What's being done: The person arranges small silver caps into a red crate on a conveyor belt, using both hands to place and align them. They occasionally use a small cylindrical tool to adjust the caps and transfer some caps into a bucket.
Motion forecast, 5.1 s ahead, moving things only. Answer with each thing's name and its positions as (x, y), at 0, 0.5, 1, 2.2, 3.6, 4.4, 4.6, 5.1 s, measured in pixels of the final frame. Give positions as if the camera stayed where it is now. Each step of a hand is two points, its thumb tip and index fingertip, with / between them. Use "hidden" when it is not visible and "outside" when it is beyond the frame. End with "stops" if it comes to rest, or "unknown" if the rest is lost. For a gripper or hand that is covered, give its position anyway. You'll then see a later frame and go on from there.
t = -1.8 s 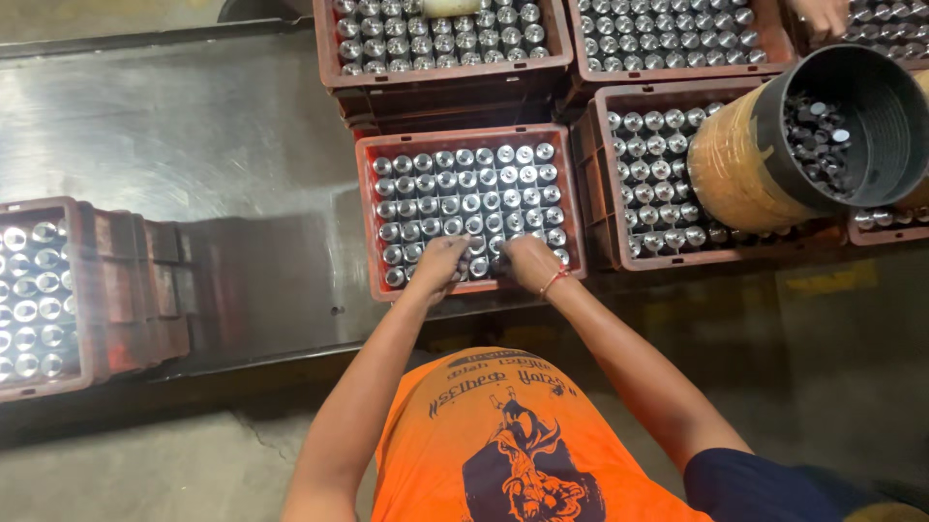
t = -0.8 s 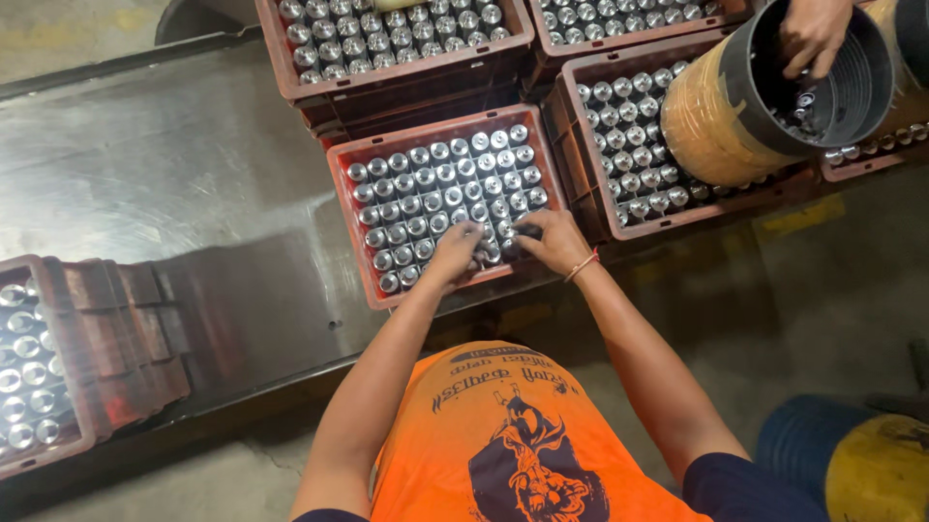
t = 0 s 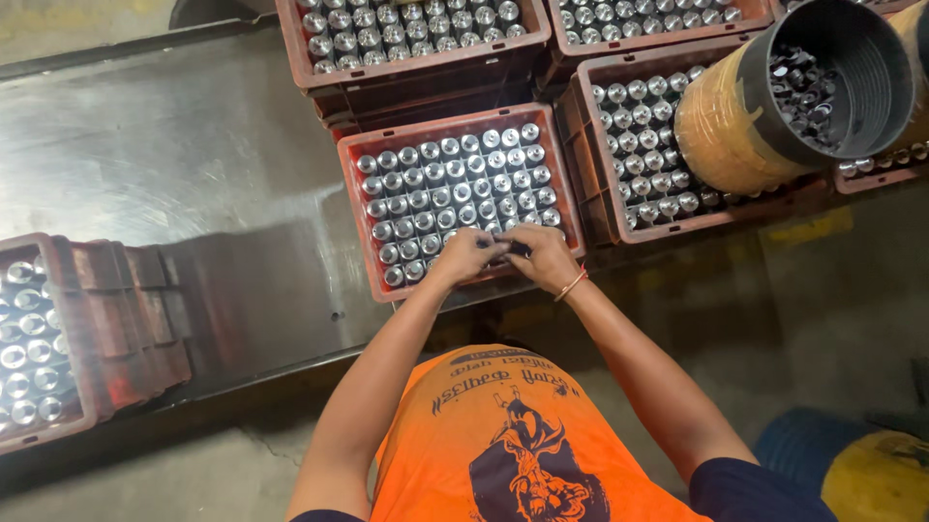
handful of small black caps: (491, 249) (465, 252) (479, 240) (469, 232) (457, 213) (445, 184) (440, 182) (425, 178)
left hand: (510, 244)/(499, 252) (472, 239)/(482, 233) (488, 238)/(480, 209) (480, 215)/(473, 216) (473, 204)/(468, 198) (457, 186)/(448, 169) (464, 188)/(455, 157) (439, 162)/(430, 169)
right hand: (508, 256)/(500, 234) (512, 222)/(508, 219) (493, 255)/(483, 220) (485, 224)/(479, 216) (461, 201)/(464, 195) (469, 151)/(475, 145) (456, 180)/(460, 168) (469, 131)/(478, 123)

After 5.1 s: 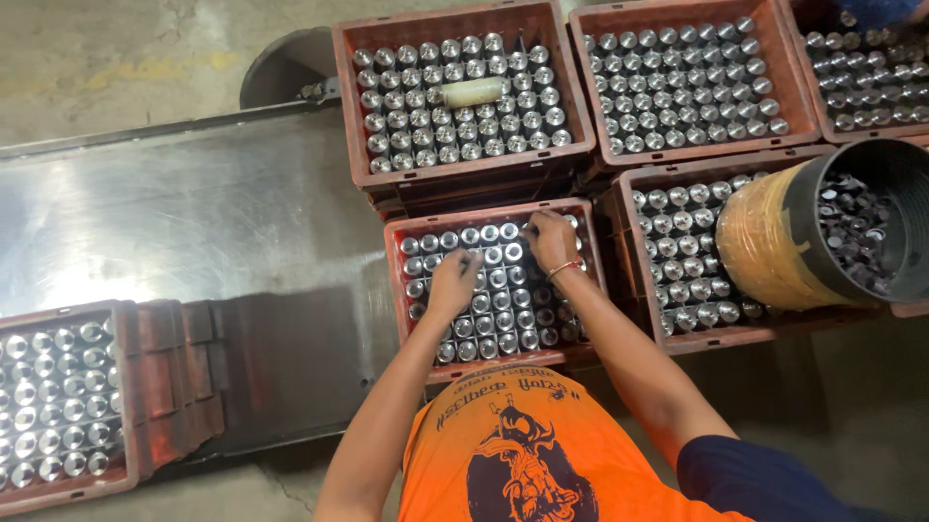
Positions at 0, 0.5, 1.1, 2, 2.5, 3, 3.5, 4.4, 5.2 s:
handful of small black caps: (469, 265) (479, 264) (489, 264) (504, 280) (485, 278) (521, 289) (500, 291) (535, 306) (510, 306)
left hand: (484, 252)/(475, 256) (493, 256)/(492, 250) (503, 265)/(502, 254) (512, 281)/(511, 249) (492, 282)/(500, 269) (524, 293)/(520, 249) (516, 286)/(515, 295) (542, 317)/(550, 297) (511, 304)/(519, 291)
right hand: (515, 226)/(525, 220) (519, 227)/(526, 215) (540, 234)/(542, 221) (522, 288)/(507, 278) (544, 242)/(548, 231) (528, 302)/(516, 283) (555, 270)/(561, 266) (544, 320)/(540, 311) (563, 288)/(560, 291)

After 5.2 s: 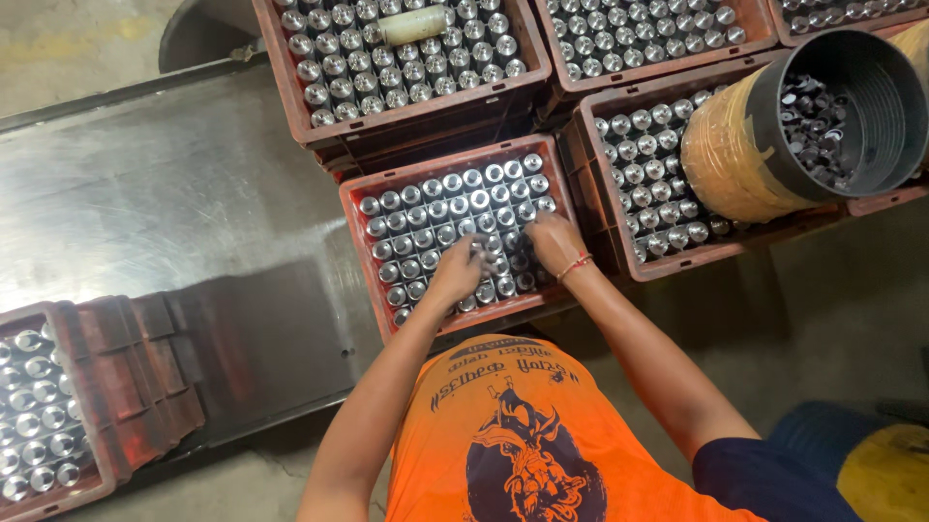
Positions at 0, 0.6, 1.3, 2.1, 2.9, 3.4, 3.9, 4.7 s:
handful of small black caps: hidden hidden hidden hidden hidden hidden outside (560, 252)
left hand: (481, 252)/(488, 238) (532, 266)/(518, 228) (483, 277)/(476, 257) (729, 212)/(740, 186) (923, 105)/(912, 88) outside outside (564, 217)/(570, 232)
right hand: (532, 228)/(530, 233) (535, 268)/(533, 252) (539, 249)/(538, 248) (599, 294)/(603, 275) (861, 176)/(877, 158) (847, 177)/(858, 170) (843, 194)/(868, 162) (620, 243)/(612, 219)

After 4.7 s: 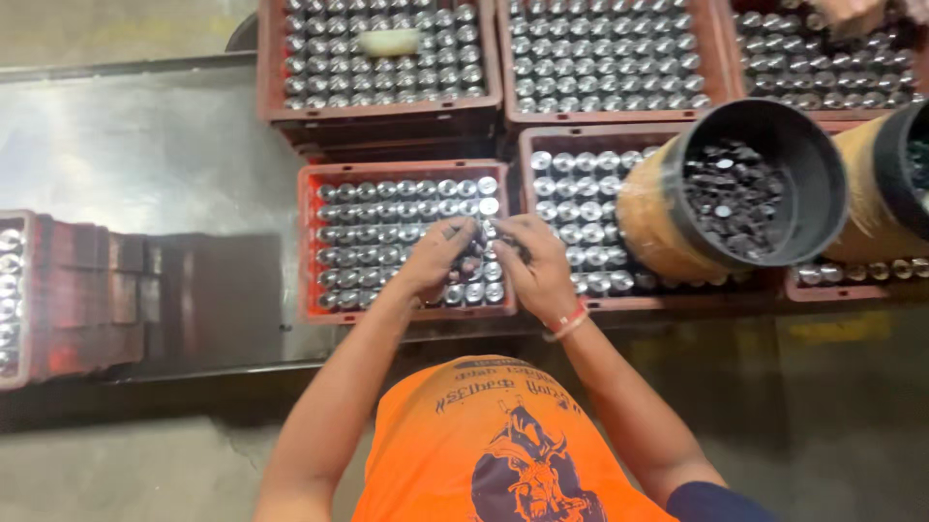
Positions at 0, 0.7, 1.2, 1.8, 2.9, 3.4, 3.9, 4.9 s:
handful of small black caps: (464, 255) (406, 299) (417, 298) (443, 309) (442, 307) (435, 302) (435, 304) (442, 294)
left hand: (472, 222)/(480, 239) (410, 273)/(420, 282) (429, 285)/(434, 284) (454, 290)/(458, 287) (452, 289)/(452, 290) (438, 281)/(446, 289) (441, 280)/(448, 294) (448, 273)/(449, 280)
right hand: (498, 248)/(494, 223) (476, 296)/(481, 286) (478, 301)/(490, 302) (453, 290)/(457, 279) (450, 296)/(447, 291) (495, 281)/(495, 282) (454, 282)/(456, 266) (444, 298)/(448, 284)

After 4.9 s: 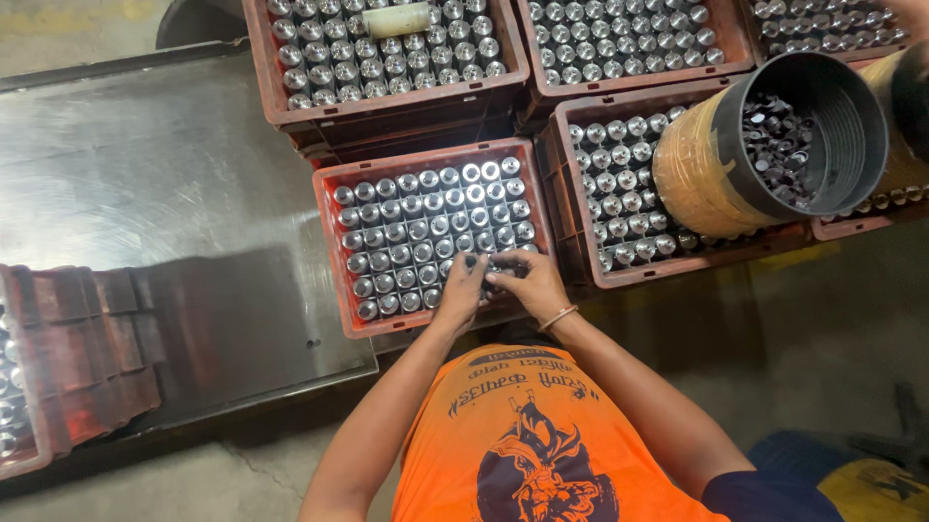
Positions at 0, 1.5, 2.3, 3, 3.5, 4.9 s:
handful of small black caps: (480, 276) (478, 264) (454, 259) (459, 252) (451, 246) (406, 236)
left hand: (484, 254)/(484, 260) (484, 251)/(481, 248) (461, 237)/(462, 252) (466, 235)/(469, 247) (448, 227)/(457, 233) (400, 211)/(404, 218)
right hand: (491, 280)/(491, 264) (496, 266)/(479, 244) (519, 198)/(520, 202) (495, 218)/(493, 204) (513, 154)/(515, 165) (507, 143)/(511, 149)

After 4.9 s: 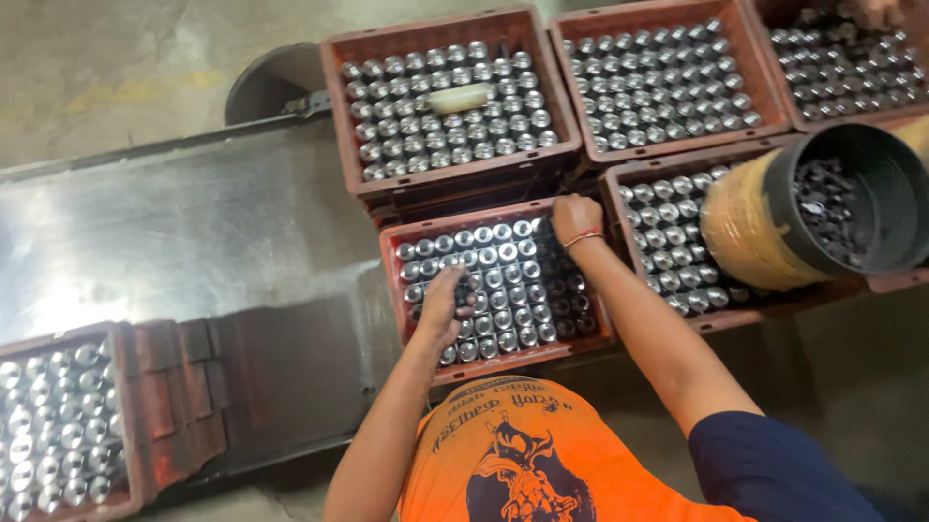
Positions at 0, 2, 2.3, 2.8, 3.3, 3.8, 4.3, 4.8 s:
cream cylindrical tool: (459, 99) (459, 101) (443, 97) (440, 216) (435, 362) (437, 314) (421, 274) (410, 241)
left hand: (459, 268)/(463, 275) (453, 124)/(453, 90) (438, 117)/(428, 97) (508, 305)/(493, 269) (411, 388)/(408, 375) (416, 388)/(409, 376) (344, 454)/(337, 449) (348, 507)/(343, 518)

